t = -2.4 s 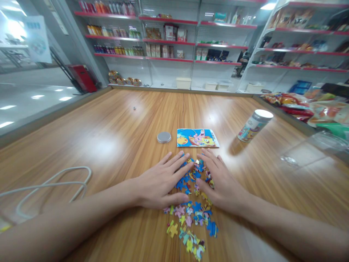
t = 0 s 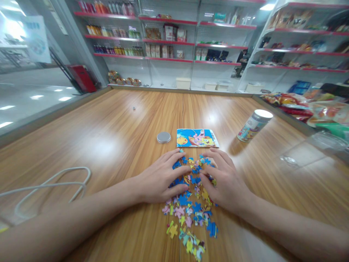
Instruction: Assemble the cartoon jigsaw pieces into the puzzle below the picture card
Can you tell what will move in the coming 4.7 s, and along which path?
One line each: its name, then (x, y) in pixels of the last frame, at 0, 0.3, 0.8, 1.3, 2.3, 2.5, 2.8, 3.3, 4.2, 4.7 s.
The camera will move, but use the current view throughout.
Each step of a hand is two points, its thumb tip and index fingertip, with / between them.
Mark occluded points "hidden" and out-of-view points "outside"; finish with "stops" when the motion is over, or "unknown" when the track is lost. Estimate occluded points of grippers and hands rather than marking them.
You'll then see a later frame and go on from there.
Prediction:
left hand: (187, 190)/(193, 172) (185, 187)/(191, 179) (184, 188)/(194, 176) (187, 197)/(196, 164) (184, 197)/(196, 184) (185, 192)/(194, 180) (183, 183)/(189, 181) (183, 186)/(189, 184) (183, 195)/(191, 190) (202, 188)/(194, 186)
right hand: (204, 174)/(202, 177) (205, 183)/(192, 180) (205, 175)/(197, 175) (196, 182)/(193, 160) (210, 176)/(200, 178) (209, 175)/(200, 173) (198, 171)/(195, 171) (201, 173)/(195, 171) (200, 174)/(196, 178) (197, 174)/(195, 182)

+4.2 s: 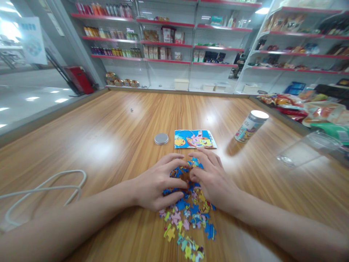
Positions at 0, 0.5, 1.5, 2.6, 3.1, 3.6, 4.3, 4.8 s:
pile of colorful jigsaw pieces: (188, 206) (187, 206) (187, 202) (185, 200) (184, 201) stops
left hand: (181, 197)/(189, 191) (200, 189)/(192, 187) (186, 170)/(188, 173) unknown
right hand: (198, 175)/(194, 179) (195, 175)/(192, 183) (195, 171)/(193, 176) (199, 168)/(196, 156) (189, 191)/(188, 161) (194, 183)/(185, 169) (188, 198)/(182, 183) (187, 199)/(182, 181)

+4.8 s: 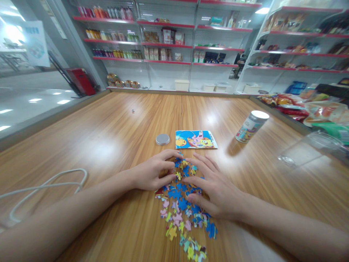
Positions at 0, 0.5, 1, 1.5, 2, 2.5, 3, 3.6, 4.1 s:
left hand: (174, 178)/(173, 178) (173, 179)/(182, 174) (173, 175)/(184, 168) (173, 171)/(178, 168) (177, 181)/(190, 166) (176, 181)/(186, 169) (180, 176)/(183, 157) (175, 162)/(178, 147) (176, 162)/(179, 147)
right hand: (188, 199)/(183, 181) (189, 196)/(183, 178) (190, 187)/(187, 169) (200, 174)/(194, 169) (193, 176)/(189, 155) (197, 168)/(195, 151) (195, 166)/(190, 150) (200, 158)/(196, 146) (199, 161)/(196, 150)

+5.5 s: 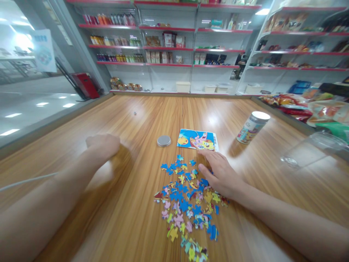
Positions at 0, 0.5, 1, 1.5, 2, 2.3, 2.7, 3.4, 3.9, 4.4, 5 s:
pile of colorful jigsaw pieces: (188, 201) (188, 201) (188, 201) (188, 201) (186, 205) (185, 209) (184, 215) (185, 219) (190, 212) (191, 215) (192, 198)
right hand: (201, 165)/(198, 154) (201, 165)/(198, 155) (207, 166)/(198, 156) (193, 190)/(188, 165) (196, 187)/(186, 167) (193, 199)/(183, 185) (189, 210)/(181, 190) (184, 213)/(186, 206) (202, 165)/(199, 162) (205, 261)/(193, 175) (193, 234)/(187, 168)

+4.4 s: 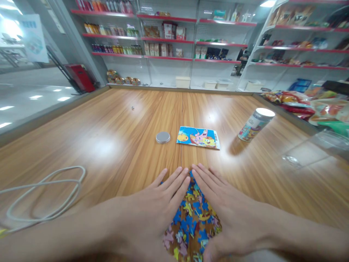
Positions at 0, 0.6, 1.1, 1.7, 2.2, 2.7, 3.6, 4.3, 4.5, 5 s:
pile of colorful jigsaw pieces: (190, 215) (191, 197) (191, 193) (192, 197) (192, 196) (192, 197) (190, 196) (190, 197) (189, 198) (185, 200)
left hand: outside/(195, 180) (192, 231)/(194, 166) (191, 210)/(195, 167) (184, 194)/(193, 191) (185, 195)/(193, 187) (184, 192)/(193, 186) (187, 194)/(191, 163) (185, 198)/(193, 161) (181, 198)/(193, 159) (169, 171)/(186, 154)
right hand: outside/(193, 173) (193, 233)/(186, 166) (195, 210)/(189, 166) (202, 185)/(195, 185) (203, 185)/(196, 187) (203, 187)/(196, 188) (194, 197)/(191, 164) (196, 201)/(192, 163) (195, 218)/(188, 164) (194, 210)/(186, 175)

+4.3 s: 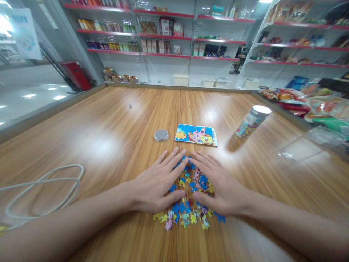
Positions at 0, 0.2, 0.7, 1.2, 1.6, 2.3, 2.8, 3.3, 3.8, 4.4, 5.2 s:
pile of colorful jigsaw pieces: (189, 193) (188, 194) (183, 195) (187, 194) (187, 198) (189, 200) (188, 200) (189, 202) (189, 205) stops
left hand: (184, 194)/(191, 158) (180, 194)/(191, 155) (167, 168)/(184, 151) (171, 165)/(177, 155) (177, 177)/(187, 167) (181, 191)/(192, 189) (179, 178)/(189, 169) (182, 190)/(194, 177) (183, 193)/(195, 181) (184, 198)/(197, 185) (186, 198)/(196, 185)
right hand: (194, 197)/(190, 160) (193, 213)/(186, 161) (192, 205)/(184, 171) (201, 173)/(197, 167) (200, 177)/(191, 170) (197, 187)/(190, 174) (201, 178)/(191, 171) (200, 175)/(199, 172) (198, 176)/(200, 172) (200, 175)/(198, 172) (202, 176)/(202, 172)

